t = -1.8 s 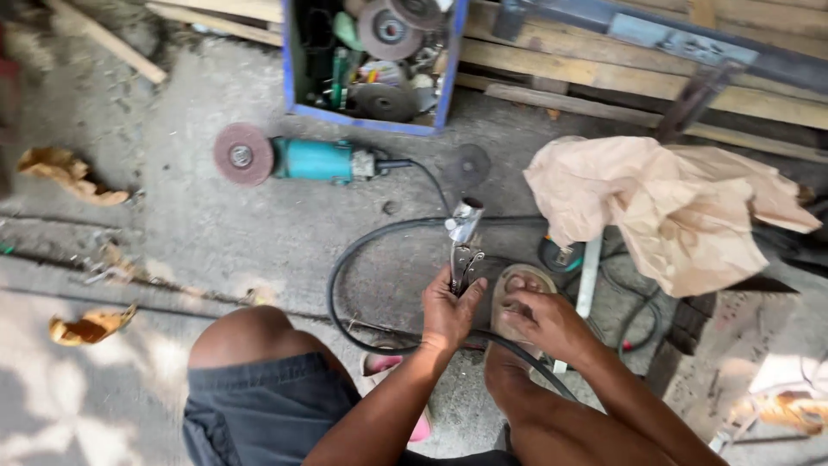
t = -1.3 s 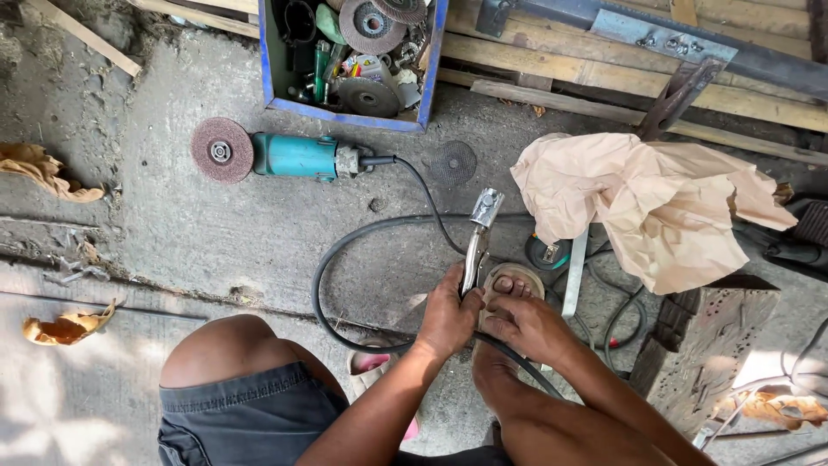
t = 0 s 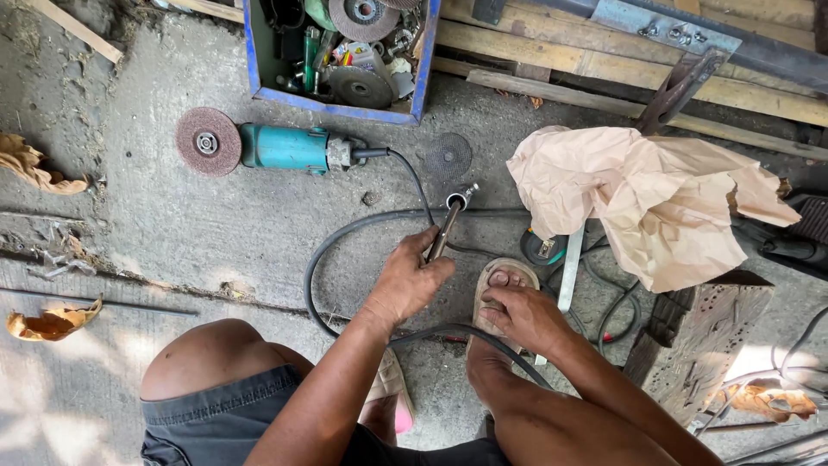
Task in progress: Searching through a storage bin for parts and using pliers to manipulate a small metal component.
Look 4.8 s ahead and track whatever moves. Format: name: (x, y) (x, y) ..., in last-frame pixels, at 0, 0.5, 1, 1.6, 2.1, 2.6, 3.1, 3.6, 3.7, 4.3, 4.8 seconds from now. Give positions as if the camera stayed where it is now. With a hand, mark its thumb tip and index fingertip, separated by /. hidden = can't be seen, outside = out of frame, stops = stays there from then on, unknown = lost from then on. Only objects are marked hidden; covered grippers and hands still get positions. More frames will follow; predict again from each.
locking pliers: (440, 237) (438, 232) (438, 232) (445, 274) (458, 261) (477, 245) (503, 269) (507, 248) (550, 266) (490, 186) (707, 454)
small metal sleeve with bolt: (459, 199) (460, 201) (459, 202) (472, 231) (498, 226) (532, 180) (573, 167) (571, 152) (629, 155) (572, 119) outside
left hand: (451, 264)/(439, 230) (440, 248)/(435, 226) (432, 250)/(433, 224) (428, 317)/(439, 274) (432, 301)/(446, 268) (450, 299)/(470, 259) (454, 342)/(488, 269) (501, 308)/(520, 263) (538, 322)/(565, 270) (495, 161)/(509, 188) outside/(691, 459)
right hand: (486, 312)/(485, 296) (483, 311)/(480, 298) (497, 241)/(491, 217) (517, 231)/(513, 257) (535, 239)/(525, 264) (514, 267)/(504, 273) (515, 312)/(523, 310) (659, 337)/(649, 335) (740, 331)/(717, 329) outside outside

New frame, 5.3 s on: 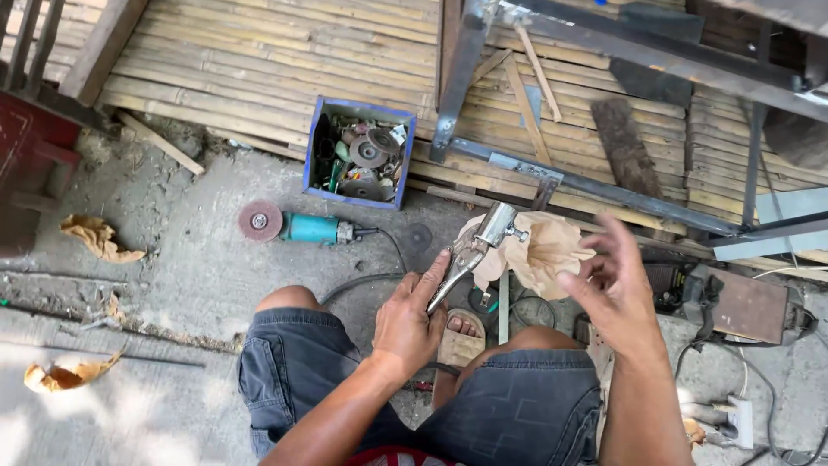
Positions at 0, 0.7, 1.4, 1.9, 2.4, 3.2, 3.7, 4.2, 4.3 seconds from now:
locking pliers: (455, 271) (370, 212) (372, 218) (366, 207) (354, 199) (341, 189) stops
small metal sleeve with bolt: (497, 224) (380, 177) (395, 176) (389, 172) (370, 158) (352, 146) (350, 146) stops
left hand: (442, 311)/(450, 255) (377, 242)/(370, 215) (358, 236)/(373, 219) (359, 240)/(360, 199) (348, 240)/(340, 193) (340, 232)/(326, 185) stops
right hand: (558, 275)/(600, 222) (439, 209)/(437, 199) (423, 210)/(426, 217) (414, 181)/(417, 152) (407, 161)/(398, 176) (381, 170)/(378, 143) (382, 142)/(377, 161) (371, 160)/(375, 133) (381, 138)/(377, 154)

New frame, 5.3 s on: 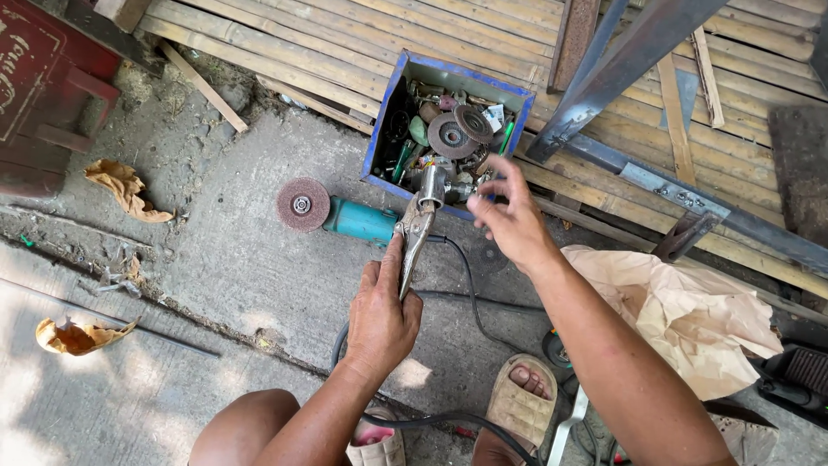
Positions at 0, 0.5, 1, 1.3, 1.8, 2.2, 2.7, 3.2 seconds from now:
locking pliers: (413, 243) (415, 243) (423, 243) (422, 242) (449, 275) (480, 306) (486, 269) (495, 267)
small metal sleeve with bolt: (433, 185) (436, 186) (445, 188) (443, 186) (484, 230) (503, 291) (502, 284) (508, 290)
left hand: (407, 300)/(400, 237) (408, 299)/(400, 237) (415, 299)/(409, 237) (417, 297)/(410, 236) (438, 320)/(447, 270) (475, 326)/(480, 310) (485, 263)/(478, 259) (489, 271)/(484, 264)
right hand: (476, 202)/(484, 167) (485, 185)/(489, 176) (477, 188)/(489, 170) (474, 200)/(495, 152) (530, 245)/(528, 236) (538, 319)/(541, 306) (523, 412)/(522, 395) (488, 429)/(488, 419)

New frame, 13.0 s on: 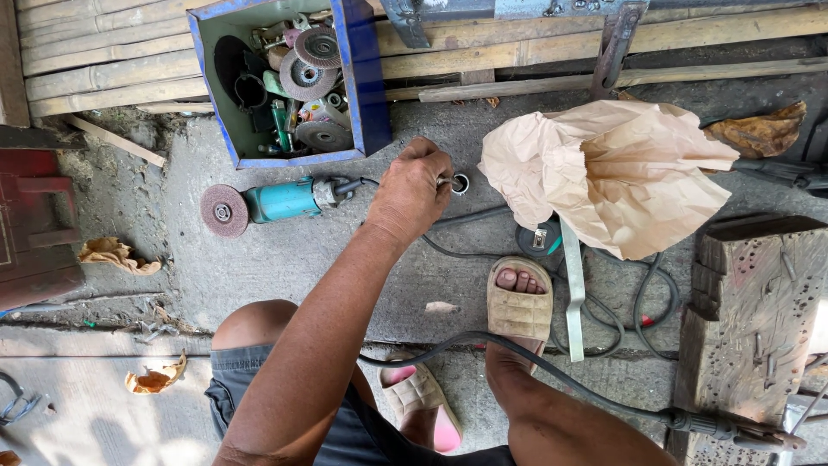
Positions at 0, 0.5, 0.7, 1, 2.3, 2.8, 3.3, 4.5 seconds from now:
locking pliers: (441, 181) (443, 180) (442, 189) (439, 189) (481, 234) (489, 255) (488, 253) (481, 268)
small metal sleeve with bolt: (459, 184) (456, 181) (445, 187) (398, 168) (344, 190) (403, 193) (424, 199) (426, 197)
left hand: (443, 186)/(445, 178) (445, 185)/(446, 172) (445, 201)/(452, 162) (449, 199)/(446, 182) (497, 246)/(498, 249) (500, 272)/(494, 265) (494, 263)/(490, 262) (476, 276)/(467, 295)

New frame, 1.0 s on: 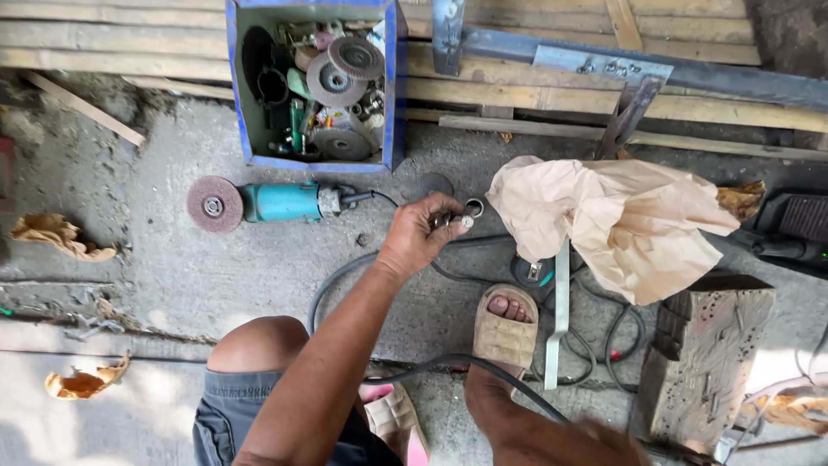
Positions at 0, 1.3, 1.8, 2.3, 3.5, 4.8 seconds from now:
locking pliers: (455, 220) (484, 266) (484, 286) (480, 283) (471, 297) (451, 303)
small metal sleeve with bolt: (474, 208) (407, 218) (447, 225) (453, 230) (469, 232) (469, 232)
crumpled brown paper: (611, 223) (611, 223) (611, 223) (611, 223) (611, 223) (625, 204)
left hand: (465, 231)/(463, 214) (501, 281)/(499, 283) (495, 304)/(484, 296) (485, 293)/(476, 292) (467, 305)/(452, 322) (442, 324)/(428, 328)

